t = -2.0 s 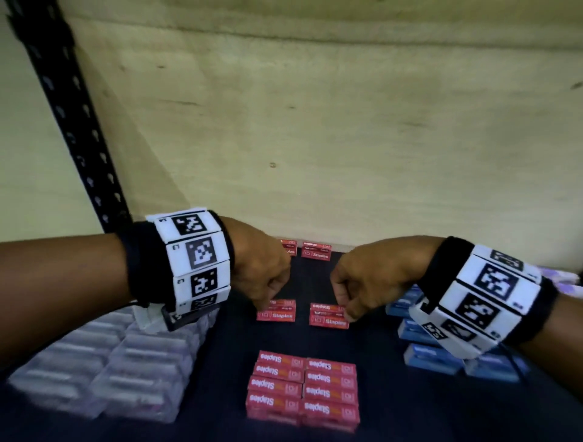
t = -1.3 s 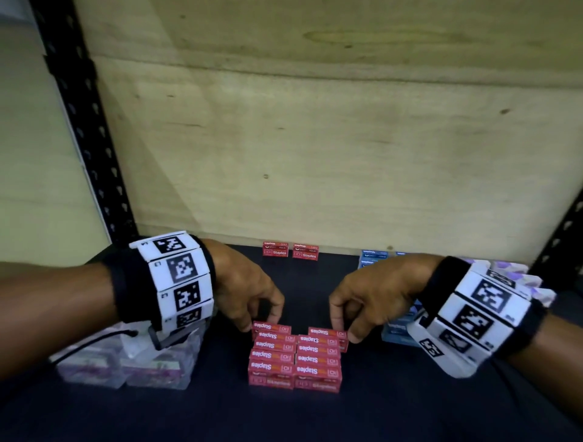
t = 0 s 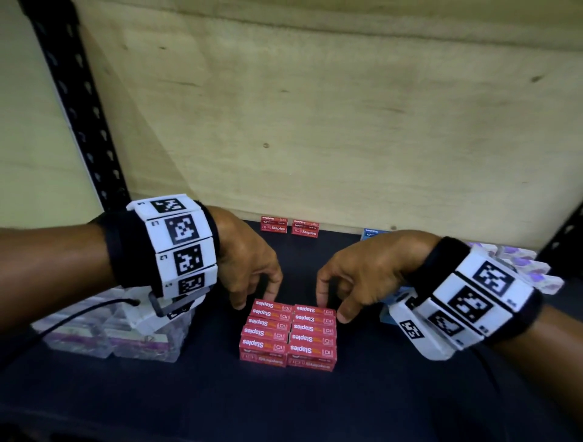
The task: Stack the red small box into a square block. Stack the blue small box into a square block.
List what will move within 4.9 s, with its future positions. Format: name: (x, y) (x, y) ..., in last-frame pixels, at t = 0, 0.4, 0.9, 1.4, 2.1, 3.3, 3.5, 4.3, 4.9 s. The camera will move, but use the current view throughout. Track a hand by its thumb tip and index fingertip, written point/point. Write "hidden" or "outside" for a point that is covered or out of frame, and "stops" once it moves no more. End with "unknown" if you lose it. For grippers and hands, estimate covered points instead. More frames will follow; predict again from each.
red staples box: (273, 224) (273, 224) (273, 232) (274, 240) (271, 294) (275, 299) stops
red staples box: (305, 229) (305, 229) (304, 226) (309, 246) (316, 301) stops
blue staples box: (399, 315) (399, 315) (399, 315) (399, 315) (399, 315) (399, 315) (399, 315) (397, 313) (415, 371)
blue staples box: (453, 316) (453, 316) hidden hidden hidden hidden hidden (447, 319) (478, 378)
left hand: (247, 305)/(273, 300) (266, 234)/(258, 227) unknown
right hand: (337, 323)/(320, 308) (312, 242)/(315, 235) (317, 224)/(315, 227) (319, 244)/(322, 246) (328, 304)/(329, 303) (341, 318)/(315, 304) (362, 305)/(329, 283) (469, 329)/(456, 312) (501, 395)/(498, 390)

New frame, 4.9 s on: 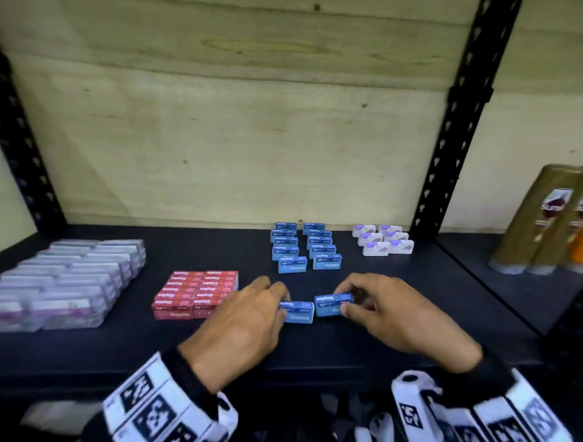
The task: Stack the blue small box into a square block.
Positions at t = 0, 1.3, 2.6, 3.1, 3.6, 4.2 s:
blue staples box: (292, 265) (292, 265) (292, 265) (292, 275) (292, 286) (295, 295)
blue staples box: (327, 262) (327, 262) (327, 262) (327, 264) (333, 285) (338, 295)
right hand: (338, 307)/(336, 303) (341, 311)/(335, 299) (338, 263)/(335, 245) (337, 263)/(340, 258) (346, 287)/(346, 280) (344, 320)/(338, 297)

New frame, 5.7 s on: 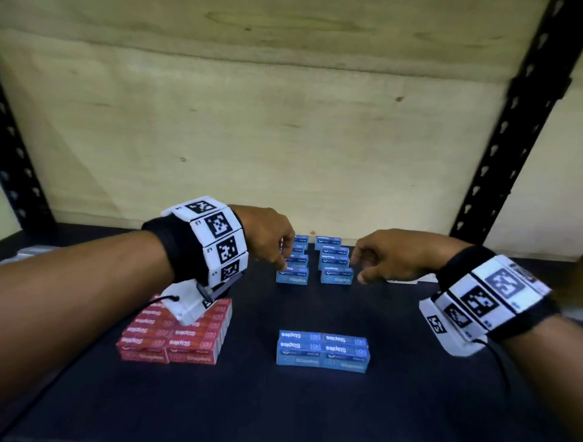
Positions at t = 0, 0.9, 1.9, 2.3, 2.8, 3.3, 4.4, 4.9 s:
blue staples box: (292, 275) (296, 299) (291, 330) (301, 328) stops
blue staples box: (337, 275) (336, 302) (349, 332) (344, 332) stops
blue staples box: (297, 261) (297, 261) (297, 261) (297, 261) (294, 261) (299, 289) (302, 320) (302, 320)
blue staples box: (334, 262) (334, 262) (334, 262) (334, 262) (333, 263) (344, 297) (343, 324) (343, 324)
left hand: (290, 268)/(288, 257) (290, 299)/(293, 288) (274, 325)/(299, 325) (280, 317)/(303, 315) (289, 260)/(291, 244) (293, 287)/(295, 278) (292, 264)/(287, 260) (283, 251)/(284, 242)
right hand: (356, 279)/(352, 267) (348, 297)/(346, 296) (367, 340)/(350, 335) (361, 325)/(345, 320) (344, 259)/(342, 249) (356, 296)/(353, 291) (343, 267)/(344, 264) (339, 255)/(336, 247)

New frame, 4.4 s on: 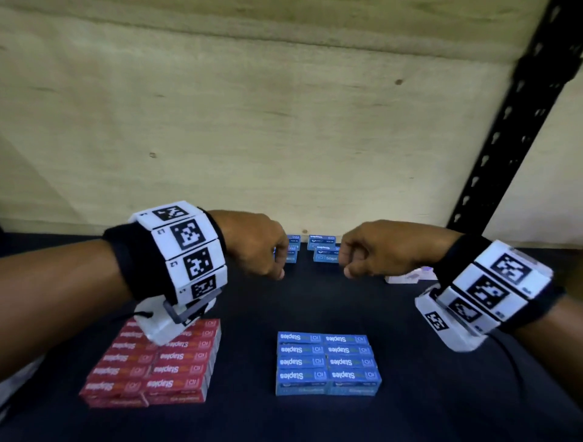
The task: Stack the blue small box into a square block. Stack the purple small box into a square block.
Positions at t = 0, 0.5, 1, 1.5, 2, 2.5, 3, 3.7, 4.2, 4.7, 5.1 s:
blue staples box: (289, 256) (284, 254) (288, 292) (289, 326) (300, 328) (300, 328) (300, 328) (300, 328) (300, 328) (300, 328) hidden
blue staples box: (327, 254) (327, 254) (336, 294) (351, 328) (344, 329) (345, 329) (345, 329) (345, 329) (345, 329) (345, 329) hidden
blue staples box: (292, 242) (292, 242) (292, 242) (292, 242) (292, 242) (292, 242) (287, 243) (291, 305) (297, 320) stops
blue staples box: (322, 242) (322, 242) (322, 242) (322, 242) (322, 242) (322, 242) (319, 244) (345, 308) (347, 321) (341, 321) (341, 321)
left hand: (286, 273)/(280, 268) (274, 256)/(274, 244) (283, 291)/(282, 283) (274, 329)/(276, 321) (289, 313)/(294, 322) (283, 240)/(277, 227) (271, 241)/(270, 237) (281, 305)/(279, 297) (269, 309)/(289, 315) (327, 274)/(333, 271) (402, 267)/(392, 254)
right hand: (342, 273)/(342, 268) (335, 256)/(331, 247) (346, 296)/(342, 289) (365, 336)/(359, 330) (352, 323)/(348, 328) (335, 247)/(336, 238) (329, 245)/(332, 238) (356, 308)/(354, 302) (375, 309)/(357, 323) (420, 266)/(413, 264) (449, 265)/(445, 257)

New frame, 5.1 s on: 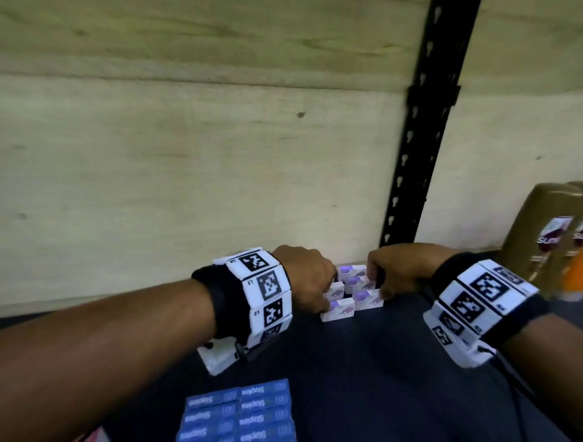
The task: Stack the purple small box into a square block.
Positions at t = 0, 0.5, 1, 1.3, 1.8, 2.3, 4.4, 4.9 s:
purple and white small box: (338, 310) (343, 324) (376, 411) (392, 435) (394, 430) (401, 430) (388, 429) (388, 429)
purple and white small box: (367, 299) (376, 312) (421, 393) (434, 419) (433, 415) (437, 419) stops
purple and white small box: (335, 291) (335, 291) (335, 291) (335, 291) (335, 291) (335, 291) hidden (359, 397)
purple and white small box: (358, 283) (358, 283) (358, 283) (358, 283) (358, 283) (358, 283) (389, 325) (438, 393)
left hand: (333, 305)/(323, 289) (335, 324)/(329, 312) (369, 410)/(352, 382) (380, 440)/(360, 408) (381, 432)/(357, 403) outside/(364, 401) unknown
right hand: (381, 292)/(378, 282) (386, 307)/(389, 305) (441, 393)/(452, 404) (457, 426)/(443, 411) (446, 427)/(435, 404) outside/(432, 404) (407, 333)/(399, 318) (473, 415)/(455, 389)

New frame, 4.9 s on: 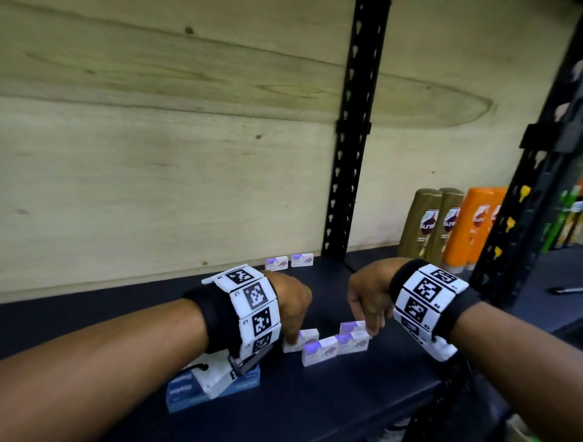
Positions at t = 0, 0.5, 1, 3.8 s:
purple and white small box: (302, 339) (314, 340) (327, 340) (325, 339)
purple and white small box: (276, 263) (276, 263) (276, 263) (322, 331)
purple and white small box: (302, 260) (302, 260) (302, 260) (343, 326)
left hand: (295, 335)/(296, 318) (312, 363)/(307, 344) (329, 352)/(314, 343) (315, 354)/(315, 333)
right hand: (373, 336)/(366, 326) (370, 355)/(350, 338) (362, 357)/(338, 339) (364, 354)/(345, 334)

